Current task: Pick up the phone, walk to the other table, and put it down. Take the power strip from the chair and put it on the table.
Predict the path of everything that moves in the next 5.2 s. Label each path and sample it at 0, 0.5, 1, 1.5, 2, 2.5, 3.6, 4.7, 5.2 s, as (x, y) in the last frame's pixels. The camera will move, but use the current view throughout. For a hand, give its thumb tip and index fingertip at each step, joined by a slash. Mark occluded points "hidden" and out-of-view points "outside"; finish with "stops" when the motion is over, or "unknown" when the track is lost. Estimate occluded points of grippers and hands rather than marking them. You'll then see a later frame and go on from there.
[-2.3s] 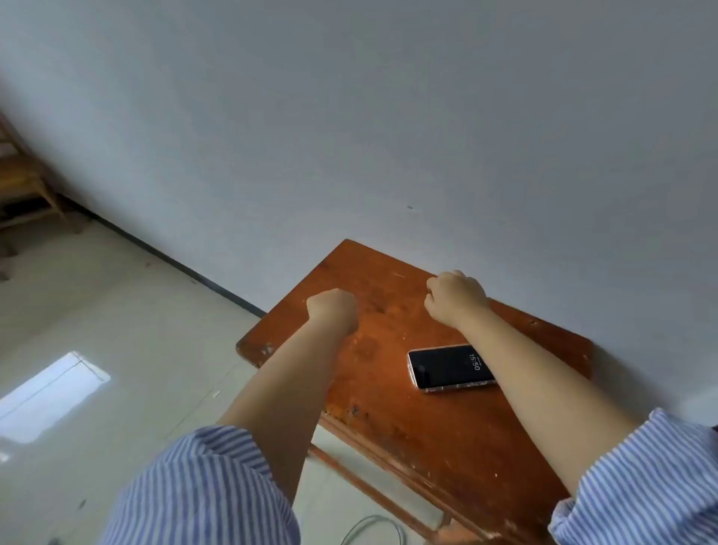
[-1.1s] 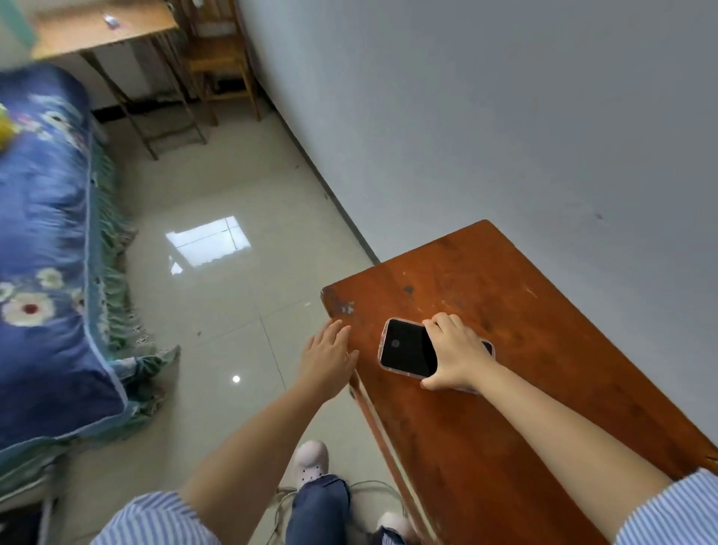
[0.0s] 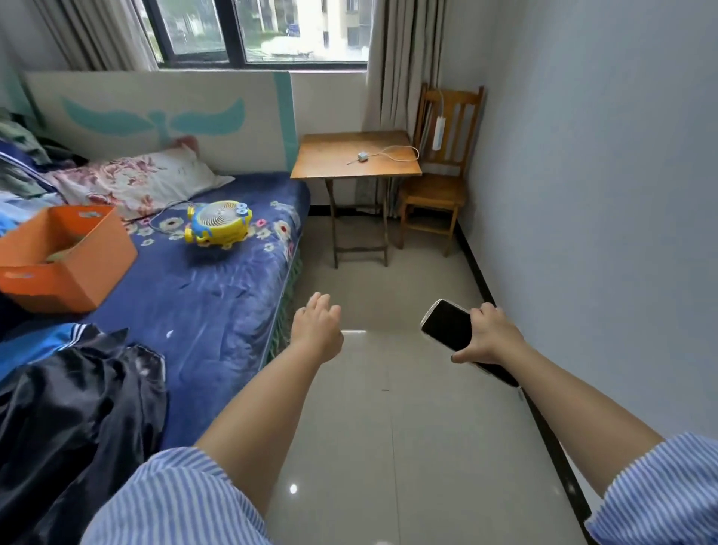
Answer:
black smartphone in clear case: (469, 342) (383, 176) (352, 134) (341, 122) (325, 147) (317, 156) stops
left hand: (332, 323)/(332, 312) (293, 180)/(291, 175) (303, 135)/(302, 131) (299, 134)/(298, 133) (300, 159)/(296, 158) (303, 168)/(298, 165) (393, 106)/(393, 105) (442, 91)/(439, 94) (438, 93)/(440, 98)
right hand: (450, 358)/(470, 323) (369, 189)/(388, 172) (342, 142)/(356, 132) (332, 128)/(342, 122) (317, 151)/(326, 146) (309, 158)/(318, 150) (413, 103)/(416, 103) (460, 84)/(460, 83) (457, 95)/(452, 89)

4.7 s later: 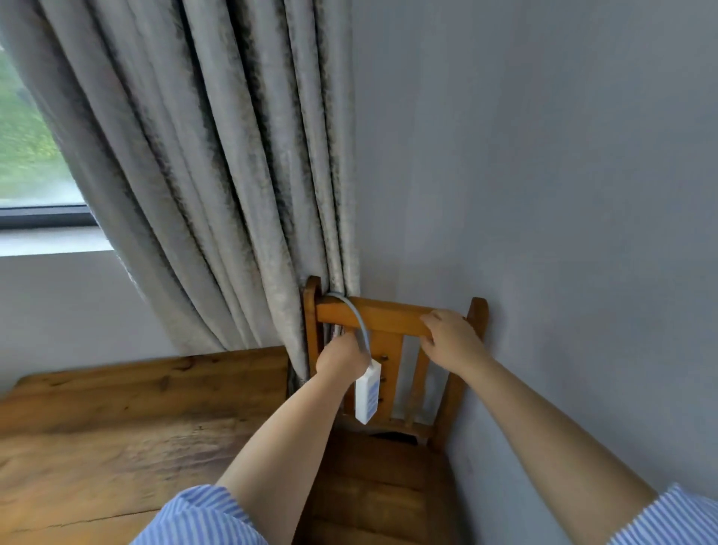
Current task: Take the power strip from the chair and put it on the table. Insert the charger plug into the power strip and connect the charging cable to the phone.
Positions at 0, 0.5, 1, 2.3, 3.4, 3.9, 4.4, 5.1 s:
white power strip: (368, 391) (365, 390) (293, 409) outside (39, 506) (71, 498) (128, 445) (125, 446)
left hand: (360, 346)/(352, 344) (354, 315)/(362, 329) (307, 286)/(313, 288) (120, 428)/(122, 421) (91, 483)/(116, 462) (99, 522)/(107, 483) (153, 472)/(151, 443) outside
right hand: (420, 334)/(421, 319) (413, 323)/(396, 299) (381, 321)/(366, 298) (189, 413)/(178, 415) (199, 456)/(206, 459) (236, 433)/(244, 436) (273, 427)/(275, 415) outside

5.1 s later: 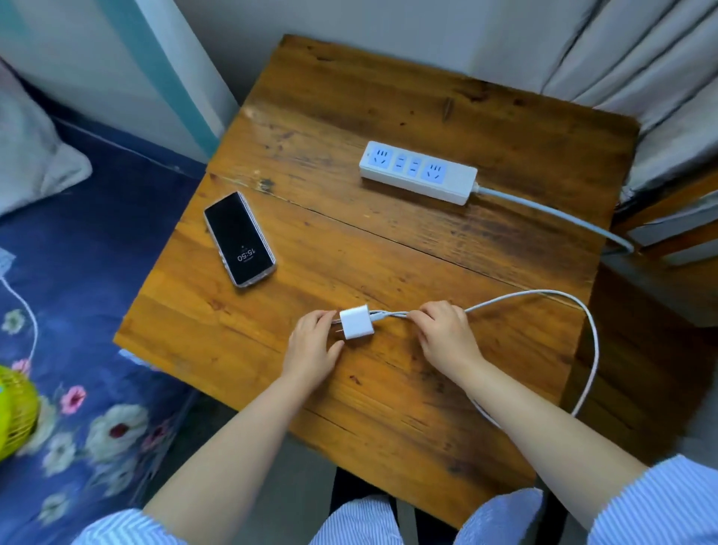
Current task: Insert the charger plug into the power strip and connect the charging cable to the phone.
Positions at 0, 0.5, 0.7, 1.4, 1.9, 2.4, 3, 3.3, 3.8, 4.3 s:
white charger with cable: (357, 323) (356, 324) (394, 289) (430, 165) (416, 158) (414, 165) (413, 166) (410, 165) (410, 158) (400, 163)
left hand: (341, 338)/(332, 306) (304, 331)/(307, 326) (302, 313)/(302, 312) (347, 231)/(332, 216) (348, 232)/(332, 213) (348, 233)/(333, 213) (347, 231)/(331, 211) (347, 229)/(332, 210) (337, 254)/(341, 248) (260, 254)/(204, 250)
right hand: (426, 332)/(414, 321) (356, 334)/(352, 299) (386, 307)/(393, 270) (427, 177)/(436, 145) (416, 164)/(425, 155) (413, 167)/(418, 159) (404, 168)/(405, 156) (404, 169)/(404, 159) (381, 226)/(380, 218) (333, 284)/(333, 261)

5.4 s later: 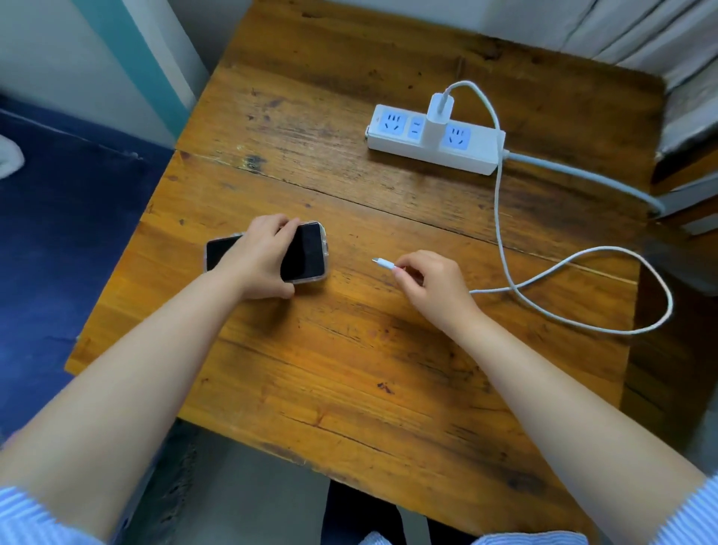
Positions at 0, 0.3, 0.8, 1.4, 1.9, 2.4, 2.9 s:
black smartphone in clear case: (267, 254) (300, 269) (315, 273) (318, 286) (323, 284) (325, 268) (337, 211)
left hand: (295, 288)/(295, 212) (301, 313)/(315, 243) (310, 318)/(326, 248) (311, 330)/(330, 261) (309, 332)/(333, 264) (324, 308)/(357, 242) (344, 244)/(376, 185)
right hand: (395, 267)/(394, 268) (390, 259)/(384, 256) (394, 272)/(392, 262) (391, 278)/(390, 275) (393, 288)/(392, 284) (395, 286)/(393, 279) (451, 243)/(443, 239)

